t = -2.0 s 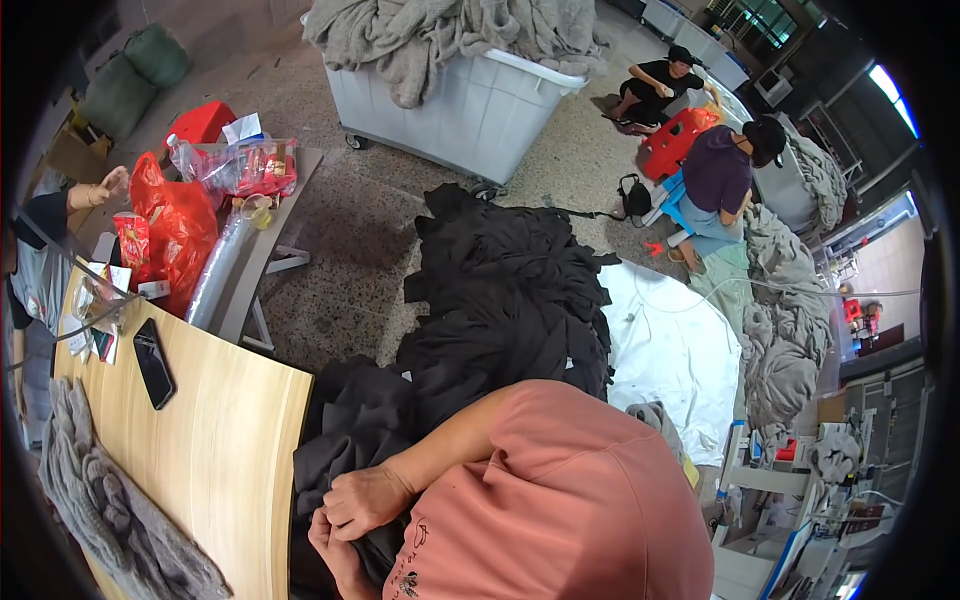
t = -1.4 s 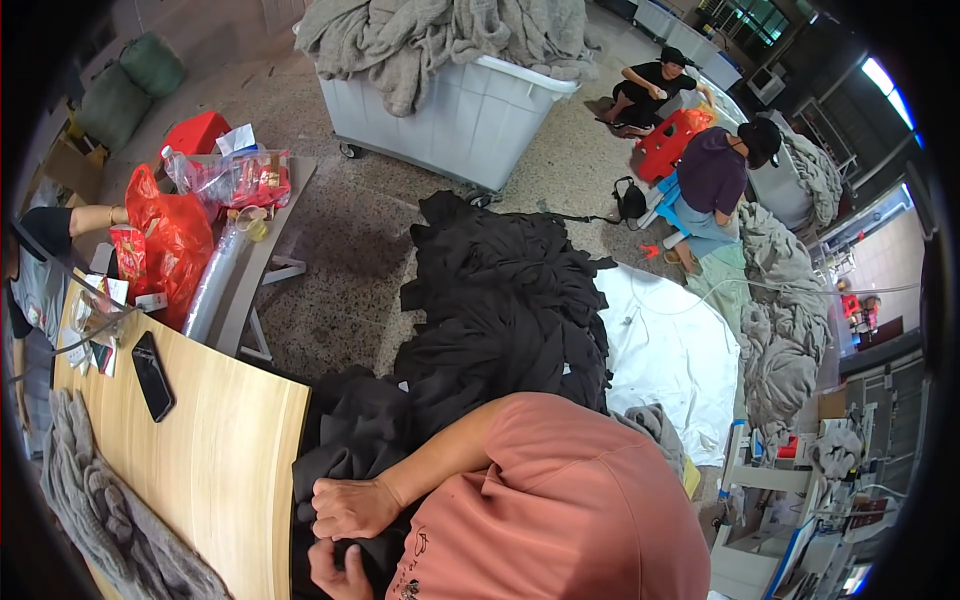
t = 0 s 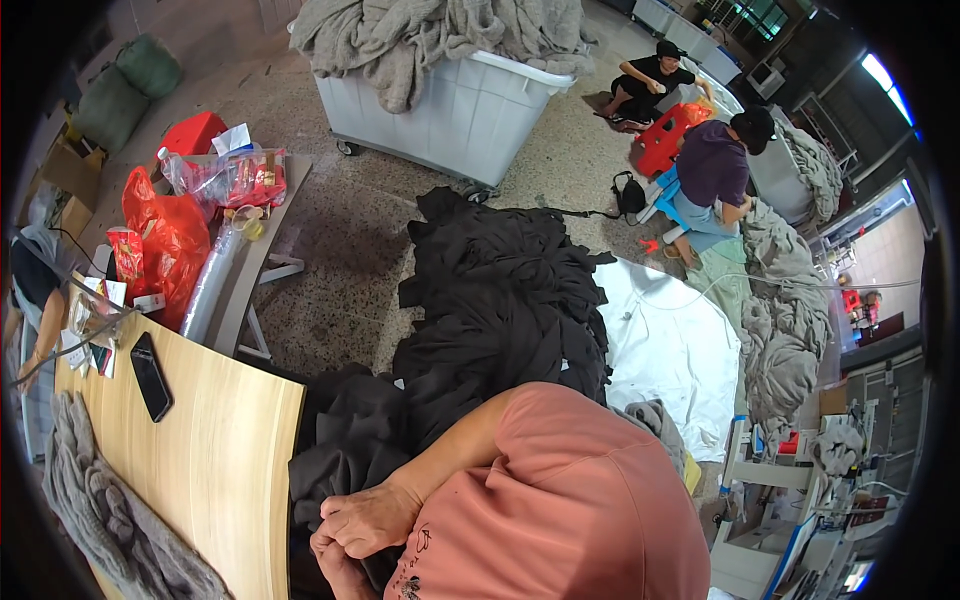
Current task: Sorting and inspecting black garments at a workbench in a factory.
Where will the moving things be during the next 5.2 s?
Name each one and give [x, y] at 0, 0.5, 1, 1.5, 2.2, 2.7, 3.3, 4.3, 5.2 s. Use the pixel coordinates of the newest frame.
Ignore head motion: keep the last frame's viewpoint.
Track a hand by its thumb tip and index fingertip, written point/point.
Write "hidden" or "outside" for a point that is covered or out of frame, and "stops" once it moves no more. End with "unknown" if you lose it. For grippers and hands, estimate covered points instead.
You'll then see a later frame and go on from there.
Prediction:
black garment: [350, 454] [350, 455] [350, 449] [344, 468] [331, 493] [346, 510] [344, 508] [343, 522] [348, 520]
left hand: [344, 539]/[349, 536] [348, 532]/[347, 523] [347, 531]/[345, 514] [357, 539]/[355, 534] [347, 529]/[337, 529] [348, 531]/[337, 535] [352, 529]/[351, 530] [358, 529]/[355, 524] [353, 532]/[346, 529]
right hand: [368, 551]/[369, 542] [367, 556]/[366, 542] [357, 536]/[351, 536] [364, 533]/[345, 547] [354, 516]/[346, 518] [353, 481]/[346, 490] [379, 533]/[370, 531] [359, 521]/[353, 530] [360, 515]/[354, 514]

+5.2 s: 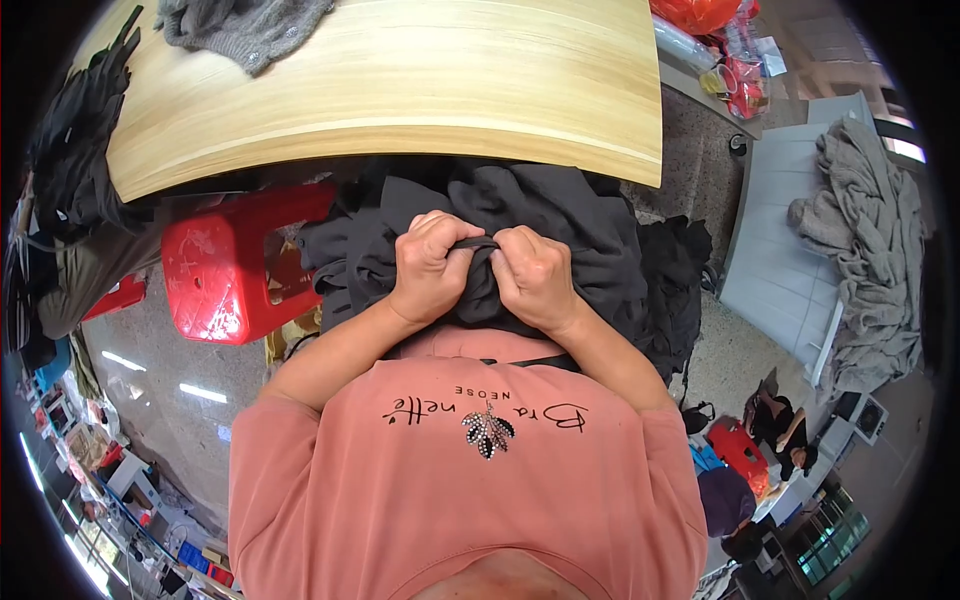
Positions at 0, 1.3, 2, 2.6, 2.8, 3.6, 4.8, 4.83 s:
black garment: [486, 237] [460, 259] [442, 253] [451, 247] [452, 254] [463, 257] [469, 238] [467, 238]
left hand: [463, 242]/[472, 236] [415, 228]/[424, 229] [420, 221]/[421, 228] [456, 245]/[452, 248] [452, 248]/[454, 252] [449, 252]/[451, 244] [451, 240]/[451, 238] [449, 240]/[450, 237]
right hand: [499, 254]/[501, 247] [513, 239]/[505, 221] [465, 283]/[456, 275] [467, 277]/[455, 273] [468, 270]/[463, 264] [480, 250]/[470, 237] [484, 242]/[477, 236] [483, 240]/[476, 234]

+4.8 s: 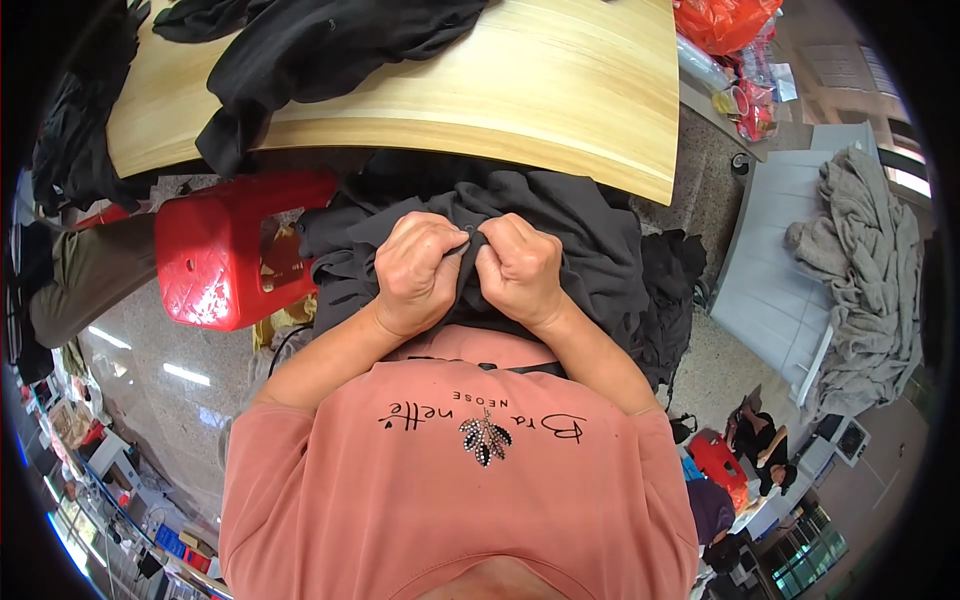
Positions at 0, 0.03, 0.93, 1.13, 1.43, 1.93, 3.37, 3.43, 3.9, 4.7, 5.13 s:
black garment: [477, 240] [475, 240] [637, 341] [708, 357] [648, 354] hidden hidden hidden hidden hidden hidden
black buttoned garment: hidden hidden hidden hidden hidden [540, 343] [530, 247] [531, 245] [530, 244] [555, 245] [556, 257]
left hand: [458, 241]/[460, 239] [457, 241]/[459, 239] [643, 468]/[661, 466] [635, 545]/[648, 530] [623, 496]/[629, 488] outside [439, 224]/[430, 182] [444, 233]/[434, 184] [435, 227]/[413, 180] [506, 262]/[520, 242] [509, 279]/[506, 274]
right hand: [491, 245]/[485, 238] [491, 243]/[485, 237] [573, 322]/[578, 301] [714, 378]/[721, 360] [673, 401]/[664, 390] [603, 226]/[626, 209] [573, 327]/[583, 272] [574, 313]/[585, 268] [573, 297]/[579, 287] [582, 266]/[583, 253] [572, 285]/[572, 290]

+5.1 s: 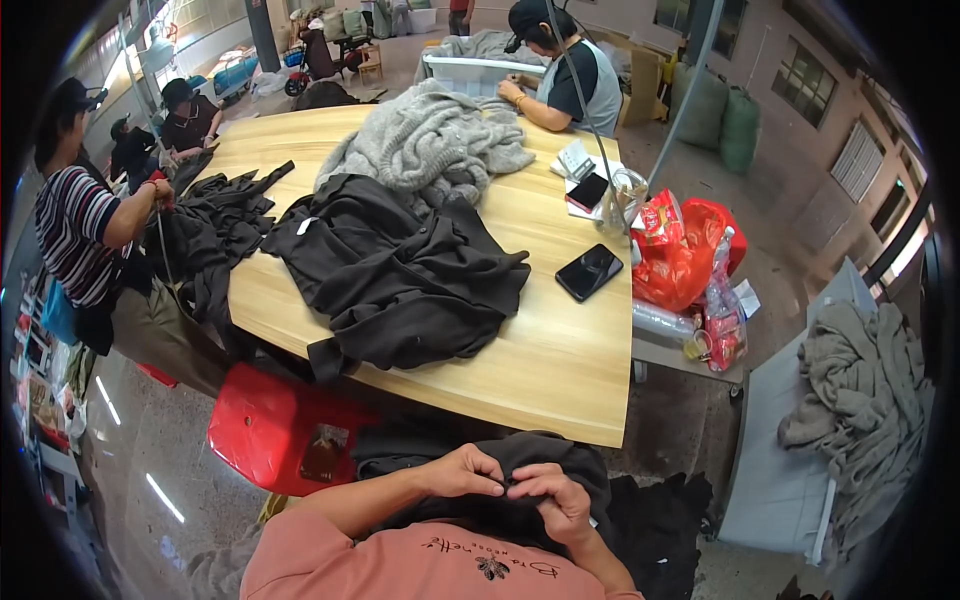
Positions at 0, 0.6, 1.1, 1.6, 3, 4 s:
left hand: [497, 494]/[496, 492] [498, 490]/[500, 485] [503, 479]/[507, 476] [504, 472]/[507, 473] [496, 483]/[498, 480] [502, 466]/[508, 461]
right hand: [537, 495]/[532, 492] [512, 494]/[507, 492] [516, 484]/[511, 481] [514, 476]/[513, 469] [501, 492]/[502, 482] [509, 470]/[514, 469]

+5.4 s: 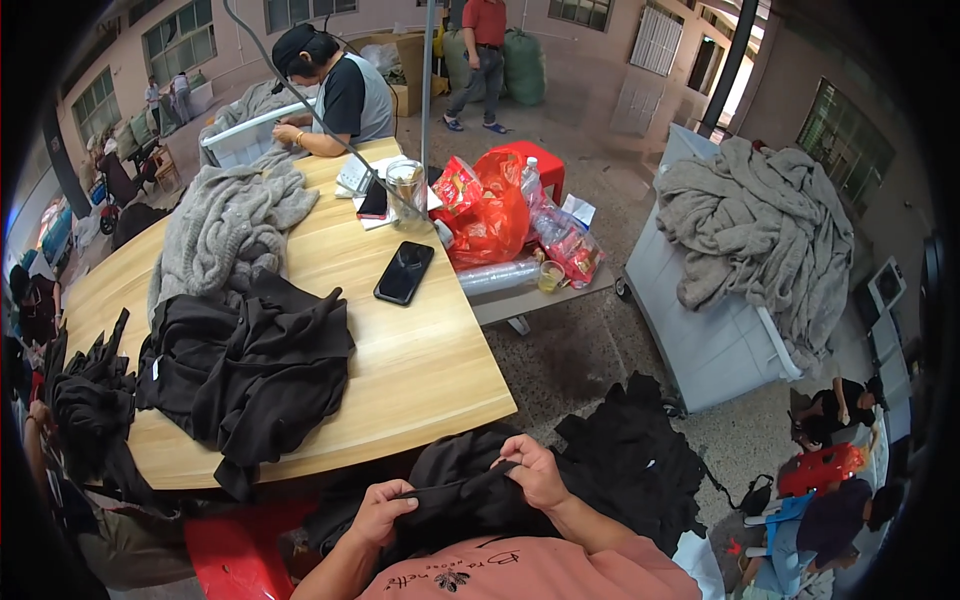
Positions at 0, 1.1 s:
left hand: [415, 504]/[414, 501] [450, 511]/[449, 512]
right hand: [501, 470]/[500, 461] [456, 530]/[450, 528]

